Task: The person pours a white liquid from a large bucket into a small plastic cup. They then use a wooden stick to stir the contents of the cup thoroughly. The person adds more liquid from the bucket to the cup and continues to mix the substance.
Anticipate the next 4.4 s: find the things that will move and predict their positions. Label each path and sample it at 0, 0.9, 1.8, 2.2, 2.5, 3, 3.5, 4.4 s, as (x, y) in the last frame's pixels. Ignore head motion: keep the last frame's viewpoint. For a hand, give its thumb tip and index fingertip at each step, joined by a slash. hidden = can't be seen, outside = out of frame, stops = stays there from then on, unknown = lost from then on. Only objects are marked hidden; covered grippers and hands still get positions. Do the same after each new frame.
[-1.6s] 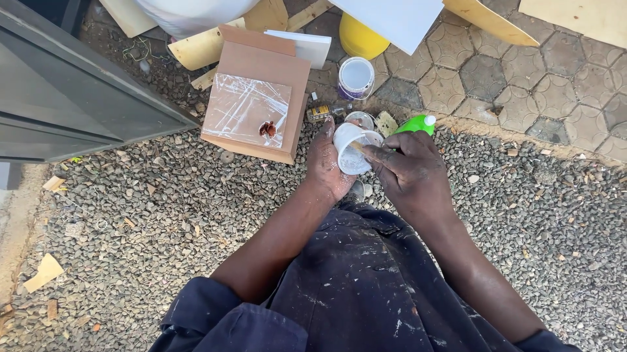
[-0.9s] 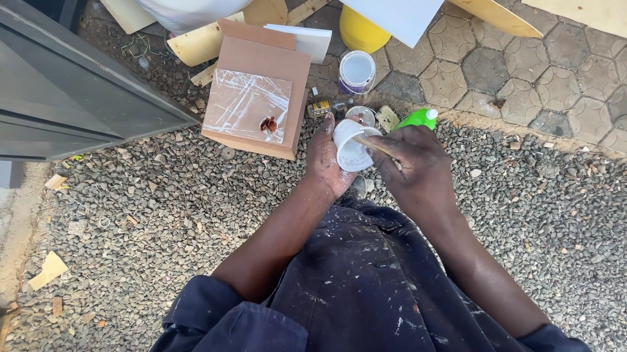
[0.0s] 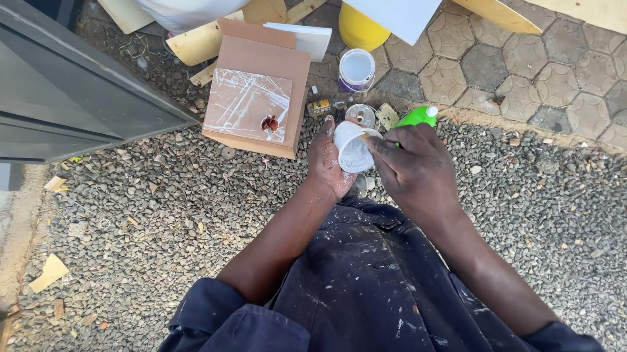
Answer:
small white plastic cup: (355, 147) (357, 144) (367, 142) (363, 139) (362, 136) (363, 136) (362, 129) (365, 129)
flat wooden stirring stick: (373, 138) (357, 156) (379, 160) (373, 131) (364, 134) (378, 133) (369, 125) (365, 125)
left hand: (332, 125)/(354, 127) (330, 122)/(353, 123) (338, 119)/(363, 120) (344, 117)/(366, 119) (340, 112)/(365, 112) (343, 111)/(365, 113) (337, 104)/(360, 104) (345, 105)/(367, 105)
right hand: (374, 144)/(370, 146) (368, 162)/(364, 158) (380, 157)/(375, 149) (378, 142)/(373, 143) (381, 141)/(375, 144) (377, 130)/(374, 125) (383, 137)/(373, 136) (380, 128)/(375, 133)

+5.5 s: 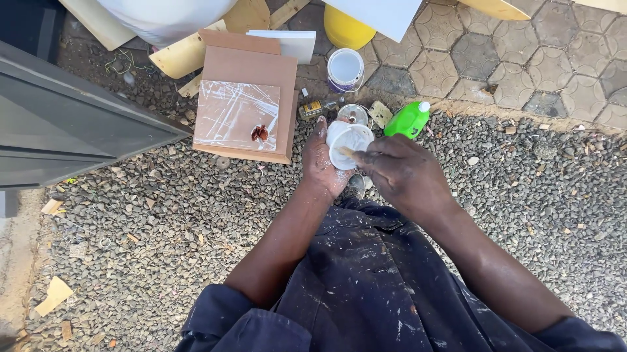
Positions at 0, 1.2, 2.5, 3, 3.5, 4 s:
small white plastic cup: (350, 145) (357, 150) (362, 149) stops
flat wooden stirring stick: (347, 152) (373, 149) hidden hidden (365, 149) (365, 140)
left hand: (327, 123)/(348, 123) (339, 129)/(358, 129) (345, 127)/(364, 128) stops
right hand: (362, 158)/(361, 161) (373, 148)/(367, 140) (380, 150)/(378, 160) (374, 152)/(371, 157) (373, 152)/(366, 142) (379, 144)/(367, 140)

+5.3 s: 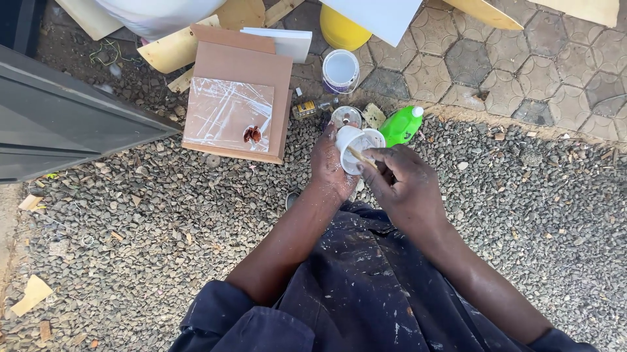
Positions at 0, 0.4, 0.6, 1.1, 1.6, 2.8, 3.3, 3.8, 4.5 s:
flat wooden stirring stick: (362, 158) (353, 155) (360, 158) (355, 154) (357, 144) (361, 133) (380, 137) (359, 153) (391, 145)
right hand: (367, 162)/(369, 153) (369, 166)/(360, 162) (375, 163)/(368, 160) (367, 166)/(360, 165) (364, 157)/(363, 152) (374, 146)/(367, 139) (381, 140)/(378, 131) (373, 162)/(362, 154) (403, 151)/(395, 142)

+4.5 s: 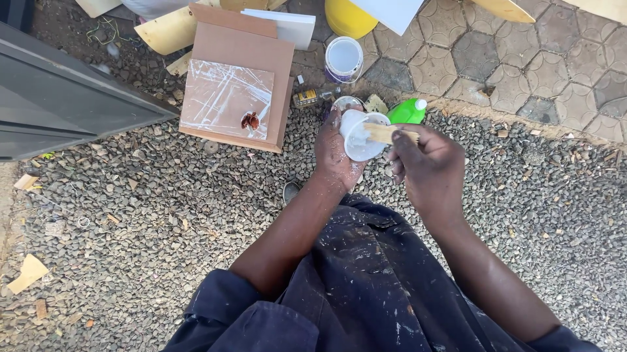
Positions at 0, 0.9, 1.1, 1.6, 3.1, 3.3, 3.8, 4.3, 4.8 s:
flat wooden stirring stick: (386, 134) (375, 143) hidden hidden (380, 161) stops
left hand: (342, 111)/(359, 111) (349, 116)/(368, 115) (347, 117)/(366, 117) (345, 116)/(365, 118) (346, 120)/(366, 122) (351, 120)/(371, 122) (352, 120)/(372, 124) (349, 120)/(369, 124) (347, 123)/(369, 126)
right hand: (398, 140)/(391, 132) (379, 142)/(374, 145) (375, 148)/(372, 153) (372, 148)/(367, 145) (382, 142)/(378, 136) (375, 150)/(372, 148) (378, 154)/(375, 156) (384, 151)/(388, 143) (383, 152)/(383, 146)

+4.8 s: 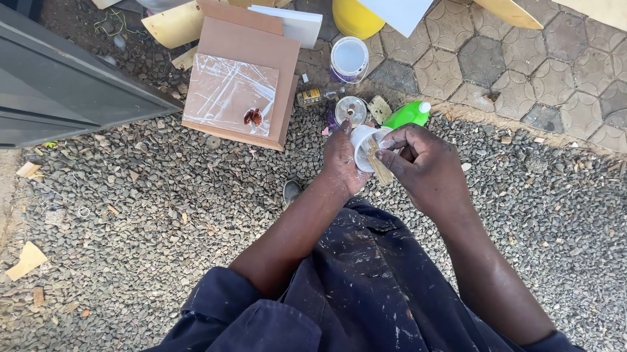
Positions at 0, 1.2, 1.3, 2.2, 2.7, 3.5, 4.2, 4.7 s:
small white plastic cup: (369, 147) (388, 108) (398, 101) (438, 61) (435, 60) (401, 16) outside outside
flat wooden stirring stick: (378, 161) (403, 117) (416, 106) (485, 53) (495, 39) outside outside outside
left hand: (349, 122)/(371, 126) (361, 87)/(384, 87) (371, 78)/(393, 78) (407, 41)/(433, 38) (405, 42)/(428, 40) outside outside outside
right hand: (383, 151)/(384, 145) (423, 131)/(400, 119) (431, 124)/(413, 109) (488, 57)/(484, 49) (497, 42)/(482, 35) outside outside outside

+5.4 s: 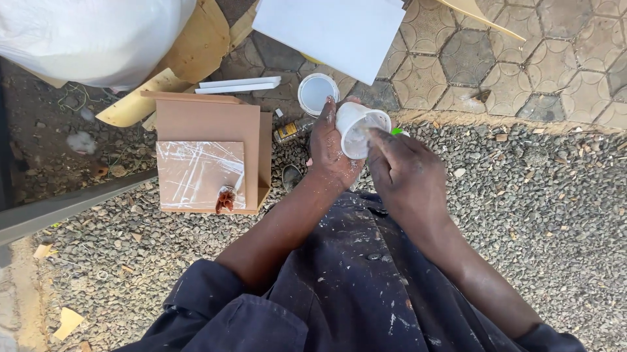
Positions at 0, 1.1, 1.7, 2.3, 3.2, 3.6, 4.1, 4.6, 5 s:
small white plastic cup: (361, 130) (413, 130) (421, 132) (415, 134) (410, 134) (413, 133) (426, 141) (420, 133) (422, 131)
flat wooden stirring stick: (365, 132) (458, 134) (460, 139) (445, 150) (440, 147) (447, 145) (464, 149) (457, 142) (447, 141)
left hand: (332, 101)/(360, 100) (393, 109)/(404, 106) (401, 112)/(414, 108) (394, 115)/(407, 113) (389, 113)/(404, 110) (386, 112)/(406, 111) (402, 117)/(421, 115) (392, 111)/(416, 108) (391, 109)/(416, 109)
right hand: (374, 141)/(370, 129) (469, 143)/(459, 130) (471, 156)/(461, 146) (453, 170)/(446, 159) (448, 163)/(443, 153) (459, 164)/(453, 156) (473, 159)/(466, 147) (465, 159)/(455, 158) (460, 153)/(448, 153)

